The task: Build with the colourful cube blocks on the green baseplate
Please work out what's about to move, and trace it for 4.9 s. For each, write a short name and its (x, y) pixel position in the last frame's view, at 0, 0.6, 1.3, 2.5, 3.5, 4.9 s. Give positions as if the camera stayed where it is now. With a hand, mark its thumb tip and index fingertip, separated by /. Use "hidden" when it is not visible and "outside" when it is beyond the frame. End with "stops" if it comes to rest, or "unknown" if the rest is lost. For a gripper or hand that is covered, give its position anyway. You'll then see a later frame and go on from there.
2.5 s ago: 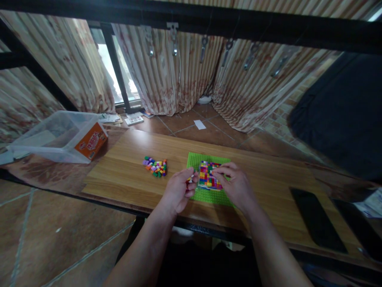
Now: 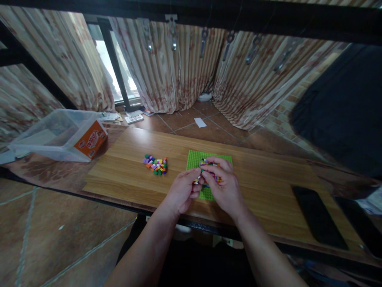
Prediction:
handful of colourful cube blocks: (196, 181) (189, 176) (189, 176) (185, 178) (188, 173) (196, 178)
left hand: (205, 171)/(201, 177) (194, 165)/(197, 170) (195, 165)/(197, 170) (186, 164)/(192, 164) (187, 163)/(193, 161) (202, 166)/(199, 175)
right hand: (206, 173)/(199, 169) (217, 169)/(216, 169) (216, 173)/(216, 170) (216, 167)/(218, 165) (194, 185)/(188, 183) (206, 172)/(204, 167)

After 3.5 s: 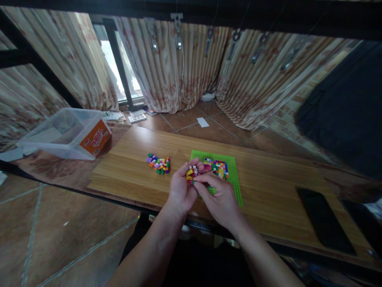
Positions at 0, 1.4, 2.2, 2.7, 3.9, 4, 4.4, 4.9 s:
handful of colourful cube blocks: (192, 173) (200, 177) (195, 176) (194, 176) (196, 179) (197, 180) stops
left hand: (190, 163)/(197, 161) (205, 166)/(203, 175) (199, 164)/(198, 173) (198, 164)/(197, 173) (202, 166)/(200, 175) (203, 168)/(200, 176) (205, 167)/(201, 176) (208, 168)/(202, 178)
right hand: (197, 184)/(191, 183) (210, 172)/(207, 166) (221, 170)/(218, 170) (216, 172)/(214, 171) (215, 168)/(216, 165) (215, 168)/(216, 164) (208, 171)/(205, 168) (206, 173)/(203, 174)

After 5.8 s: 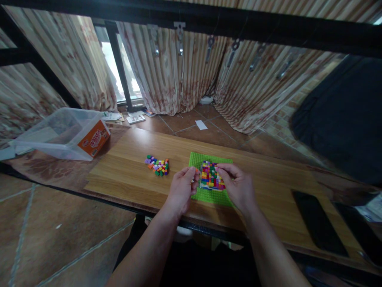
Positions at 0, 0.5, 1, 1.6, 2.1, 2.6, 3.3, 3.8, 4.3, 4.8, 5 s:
handful of colourful cube blocks: (193, 180) (193, 180) (194, 180) (193, 180) (193, 180) (194, 180) (199, 183) (206, 179) (217, 184) (227, 180) (227, 181)
left hand: (199, 167)/(198, 174) (200, 167)/(197, 174) (199, 168)/(198, 174) (199, 169)/(198, 174) (199, 167)/(198, 174) (200, 167)/(199, 175) (208, 171)/(203, 178) (208, 164)/(212, 169) (222, 166)/(226, 167) (237, 160)/(238, 166) (241, 164)/(245, 172)
right hand: (219, 170)/(215, 168) (214, 174)/(211, 174) (214, 175)/(213, 175) (217, 170)/(218, 169) (215, 172)/(216, 170) (214, 172)/(215, 170) (206, 176)/(201, 171) (211, 167)/(203, 167) (213, 168)/(213, 169) (229, 165)/(233, 167) (227, 169)/(233, 168)

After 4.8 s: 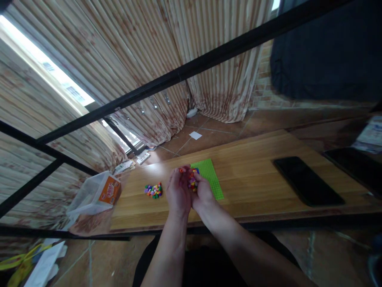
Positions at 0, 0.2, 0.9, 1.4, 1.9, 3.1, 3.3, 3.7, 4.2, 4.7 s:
handful of colourful cube blocks: (193, 183) (193, 184) (216, 174) (217, 174) (215, 174) (203, 179) (203, 178) (204, 179) (198, 182) (197, 184)
left hand: (179, 169)/(183, 172) (180, 171)/(185, 175) (185, 185)/(187, 186) (187, 184)/(188, 184) (186, 183)/(191, 183) (187, 176)/(189, 174) (190, 175)/(193, 171) (194, 177)/(197, 174) (193, 176)/(195, 176) (191, 179)/(190, 177)
right hand: (192, 171)/(192, 171) (192, 174)/(193, 172) (212, 165)/(211, 162) (214, 164)/(211, 162) (212, 165)/(210, 163) (200, 170)/(195, 165) (200, 169)/(194, 164) (201, 170)/(196, 166) (190, 171)/(195, 176) (187, 174)/(190, 178)

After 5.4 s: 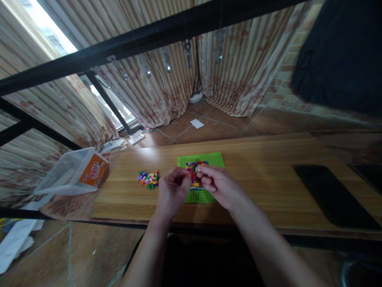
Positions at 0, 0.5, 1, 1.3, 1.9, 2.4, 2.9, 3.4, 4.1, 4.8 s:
handful of colourful cube blocks: (208, 180) (223, 172) (221, 174) (221, 173) (221, 174) (221, 175) (216, 178) (207, 182) (204, 186) hidden
small white cube block: hidden (211, 160) (210, 161) (210, 161) (208, 162) (209, 162) (203, 164) (195, 170) (192, 173) (191, 173)
left hand: (189, 177)/(191, 178) (190, 177)/(194, 178) (192, 178)/(195, 178) (193, 178)/(196, 178) (195, 177)/(197, 177) (194, 177)/(197, 180) (193, 177)/(197, 180) (196, 174)/(197, 168) (196, 177)/(199, 173) (191, 175)/(194, 172)
right hand: (197, 167)/(200, 172) (212, 159)/(213, 162) (211, 160)/(212, 162) (210, 160)/(212, 162) (209, 160)/(210, 163) (210, 160)/(210, 163) (205, 162)/(205, 166) (196, 166)/(198, 174) (191, 170)/(196, 180) (192, 169)/(196, 177)

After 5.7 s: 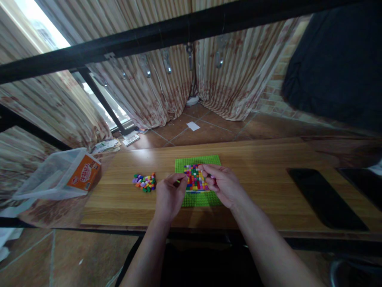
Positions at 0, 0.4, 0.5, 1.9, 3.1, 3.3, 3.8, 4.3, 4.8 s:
handful of colourful cube blocks: (211, 180) (213, 181) (213, 181) (209, 176) (200, 187) (204, 185) (214, 178) stops
right hand: (201, 165)/(200, 169) (203, 166)/(203, 170) (203, 165)/(203, 170) (211, 166)/(202, 158) (191, 171)/(191, 176) (188, 175)/(191, 178) (204, 164)/(203, 166) stops

